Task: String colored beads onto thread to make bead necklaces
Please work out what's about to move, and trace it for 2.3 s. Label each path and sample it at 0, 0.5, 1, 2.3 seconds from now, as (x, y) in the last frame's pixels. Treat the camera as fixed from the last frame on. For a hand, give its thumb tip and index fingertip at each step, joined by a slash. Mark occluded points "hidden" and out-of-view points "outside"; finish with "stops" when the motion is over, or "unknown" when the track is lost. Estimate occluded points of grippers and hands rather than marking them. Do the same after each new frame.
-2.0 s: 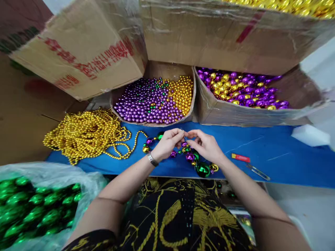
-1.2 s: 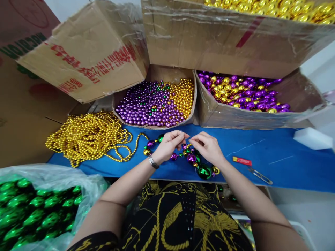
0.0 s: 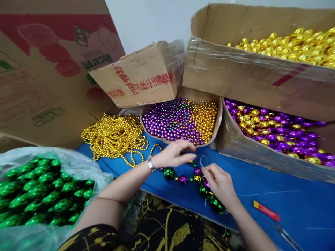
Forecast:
green, purple and gold bead necklace: (197, 179) (193, 172) (194, 171) (185, 185)
left hand: (193, 151)/(194, 152) (173, 124)/(176, 122) (175, 125)/(176, 125) unknown
right hand: (203, 169)/(204, 175) (203, 165)/(203, 172) (201, 164)/(202, 171) (200, 182)/(203, 176)

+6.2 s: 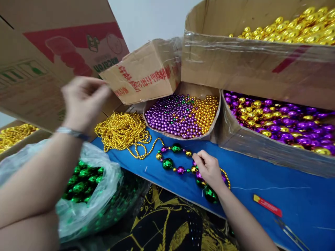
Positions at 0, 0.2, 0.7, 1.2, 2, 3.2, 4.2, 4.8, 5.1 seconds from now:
green, purple and gold bead necklace: (192, 169) (191, 171) (203, 177) (188, 172) (209, 172) (203, 173) (199, 173) (185, 164) (187, 158)
left hand: (113, 89)/(111, 87) (172, 116)/(172, 115) (202, 171)/(200, 171) (220, 173)/(221, 168) (224, 151)/(229, 134) (210, 168)/(214, 155) (207, 157)/(209, 151) (191, 157)/(200, 158) (187, 151)/(198, 155)
right hand: (194, 156)/(197, 164) (195, 155)/(198, 164) (210, 142)/(207, 151) (211, 140)/(207, 144) (244, 131)/(234, 129) (225, 165)/(221, 161) (220, 171)/(218, 167) (168, 122)/(164, 124) (172, 107)/(168, 106)

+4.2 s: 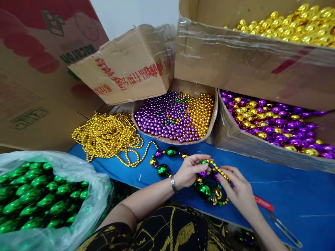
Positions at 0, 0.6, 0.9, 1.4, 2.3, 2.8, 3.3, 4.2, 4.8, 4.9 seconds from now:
green, purple and gold bead necklace: (200, 181) (184, 172) (185, 165) (185, 166) (208, 189) (209, 177) (209, 179) stops
metal thread snips: (285, 231) (285, 231) (285, 231) (285, 231) (285, 231) (285, 231) (285, 231) (229, 178) (239, 184) (243, 194)
left hand: (209, 166)/(209, 158) (190, 165)/(199, 164) (186, 158)/(196, 160) (189, 157)/(197, 155) (224, 181)/(225, 173) (215, 170)/(214, 160) (218, 169)/(221, 159) (220, 184)/(232, 170) (221, 183)/(231, 169) (219, 180)/(229, 166)
right hand: (221, 177)/(218, 172) (162, 123)/(157, 125) (165, 106)/(160, 105) (163, 119)/(161, 119) (219, 183)/(215, 179) (300, 218)/(293, 211) (292, 241)/(282, 226) (227, 179)/(220, 180) (238, 185)/(230, 179) (243, 196)/(235, 188)

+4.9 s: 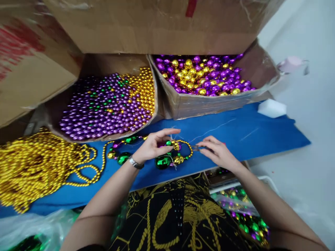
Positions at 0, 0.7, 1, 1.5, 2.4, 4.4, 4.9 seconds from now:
green, purple and gold bead necklace: (164, 155) (166, 156) (168, 158) (167, 159) (168, 159) hidden outside
metal thread snips: (199, 149) (206, 164) stops
red lighter with yellow tip: (220, 146) (213, 143) (200, 141) (188, 138) (207, 141) (215, 144) (215, 144)
left hand: (175, 149)/(180, 132) (179, 149)/(184, 131) (183, 151)/(189, 131) (184, 152)/(191, 129) (183, 147)/(184, 122) unknown
right hand: (200, 150)/(195, 147) (217, 147)/(211, 142) (199, 145)/(195, 142) (183, 137)/(189, 145) (205, 142)/(206, 140) unknown

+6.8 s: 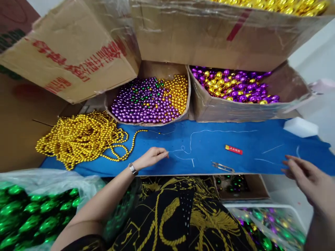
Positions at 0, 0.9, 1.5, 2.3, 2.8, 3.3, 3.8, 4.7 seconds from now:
long strand of small gold beads: (81, 138) (81, 135) (74, 137) (73, 136) (74, 135) (74, 136) stops
short piece of white thread: (298, 153) (263, 161) stops
left hand: (168, 154)/(168, 159) (175, 131)/(173, 133) (173, 140)/(170, 142) (169, 139)/(170, 139) (168, 139)/(167, 142) (170, 142)/(168, 146) (170, 141)/(172, 142) (164, 144)/(166, 143)
right hand: (286, 160)/(285, 157) (187, 159)/(187, 158) (177, 138)/(175, 138) (172, 142)/(168, 134) (174, 139)/(172, 137) (172, 139)/(167, 135) (172, 141)/(170, 140) (175, 136)/(172, 134)

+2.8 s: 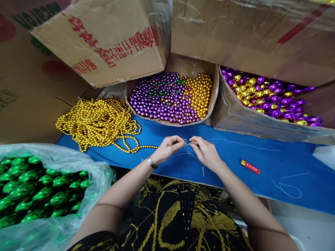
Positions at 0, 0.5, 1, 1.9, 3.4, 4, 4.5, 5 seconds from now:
long strand of small gold beads: (97, 123) (96, 124) (98, 124) (98, 126) hidden (82, 149) (110, 130) (112, 125)
left hand: (187, 144)/(184, 146) (188, 147)/(184, 150) (187, 146)/(188, 147) (180, 147)/(181, 146) unknown

